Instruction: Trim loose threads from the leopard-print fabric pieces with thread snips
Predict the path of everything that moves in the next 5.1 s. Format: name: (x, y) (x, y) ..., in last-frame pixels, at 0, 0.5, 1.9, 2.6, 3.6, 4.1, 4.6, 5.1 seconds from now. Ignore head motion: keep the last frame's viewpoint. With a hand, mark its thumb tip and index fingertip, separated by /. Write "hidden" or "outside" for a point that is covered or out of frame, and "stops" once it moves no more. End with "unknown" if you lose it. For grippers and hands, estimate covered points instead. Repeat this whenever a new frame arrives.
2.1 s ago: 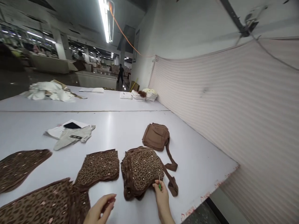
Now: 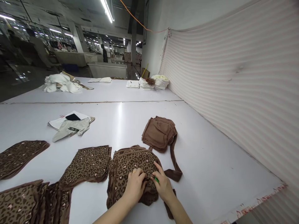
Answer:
green thread snips: (156, 179) (164, 188) (163, 182) (157, 200) (157, 203) (162, 200) (167, 197) (81, 188)
leopard-print fabric piece: (135, 169) (135, 169) (135, 169) (135, 169) (135, 169) (135, 175) (136, 184) (68, 185)
left hand: (143, 180)/(146, 179) (144, 177)/(148, 179) (147, 178)/(150, 178) (147, 181)/(149, 183) (147, 183)/(150, 185) (124, 189)/(118, 185) (114, 198)/(108, 203) outside
right hand: (154, 177)/(151, 178) (158, 184)/(160, 177) (164, 183)/(160, 185) (157, 186)/(151, 193) (152, 184)/(149, 195) unknown

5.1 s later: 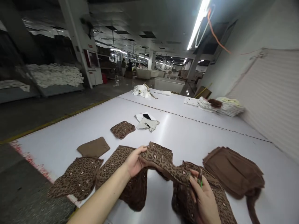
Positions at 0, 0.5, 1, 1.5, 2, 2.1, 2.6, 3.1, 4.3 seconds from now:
green thread snips: (200, 179) (136, 185) (217, 222) outside outside (239, 223) outside outside outside
leopard-print fabric piece: (164, 166) (124, 166) (125, 155) stops
left hand: (147, 149)/(149, 148) (103, 168)/(100, 168) (163, 186)/(165, 183) (217, 214)/(220, 209) (222, 212)/(228, 207) (220, 207)/(226, 210) (219, 206)/(226, 211) (223, 210)/(228, 214) (224, 211)/(227, 216)
right hand: (190, 176)/(191, 171) (133, 182)/(133, 179) (211, 212)/(209, 210) outside/(229, 213) (242, 223)/(236, 218) (240, 222)/(235, 216) (245, 223)/outside (233, 221)/outside (231, 219)/outside

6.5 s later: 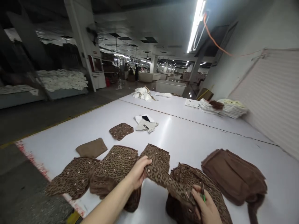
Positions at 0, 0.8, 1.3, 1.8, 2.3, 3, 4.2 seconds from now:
green thread snips: (203, 194) (150, 192) outside outside outside outside outside
leopard-print fabric piece: (169, 182) (120, 158) stops
left hand: (153, 161)/(150, 160) (114, 171)/(122, 166) unknown
right hand: (193, 190)/(194, 186) (146, 187)/(146, 186) outside outside outside outside outside

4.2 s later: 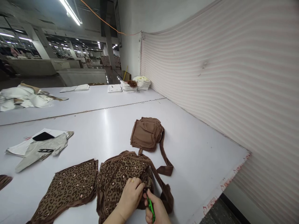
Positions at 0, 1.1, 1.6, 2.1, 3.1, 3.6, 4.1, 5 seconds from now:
green thread snips: (150, 206) (160, 194) (159, 196) (107, 215) (116, 219) (155, 188) (149, 184) (148, 189)
leopard-print fabric piece: (125, 179) (128, 180) (128, 182) outside outside stops
left hand: (142, 187)/(144, 188) (131, 180)/(131, 174) (109, 184)/(108, 187) unknown
right hand: (150, 189)/(144, 197) (152, 191)/(156, 197) (151, 192)/(152, 191) outside/(102, 216) (105, 223)/(115, 213) (151, 189)/(151, 181) (146, 181)/(144, 178) (147, 184)/(146, 189)

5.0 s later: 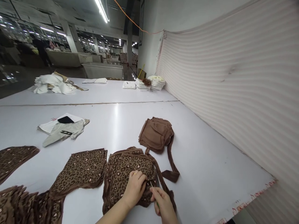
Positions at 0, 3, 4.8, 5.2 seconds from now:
green thread snips: (153, 190) (38, 188) (161, 192) (160, 181)
leopard-print fabric piece: (132, 173) outside outside outside
leopard-print fabric piece: hidden (128, 179) (128, 179) (137, 182)
left hand: (143, 180)/(147, 181) outside unknown
right hand: (153, 186)/(151, 190) (2, 213)/(39, 182) (157, 191)/(158, 191) unknown

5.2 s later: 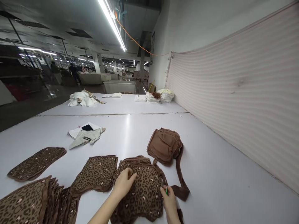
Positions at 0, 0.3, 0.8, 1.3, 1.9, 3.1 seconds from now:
green thread snips: (167, 195) (166, 187) (160, 179) (155, 189) (156, 185) (154, 205)
leopard-print fabric piece: (144, 189) (145, 186) (140, 181) (136, 179) stops
left hand: (135, 176)/(134, 175) (130, 176)/(130, 177) (135, 179)/(138, 175) (144, 184)/(148, 187) (144, 182)/(148, 184) (146, 188)/(150, 189)

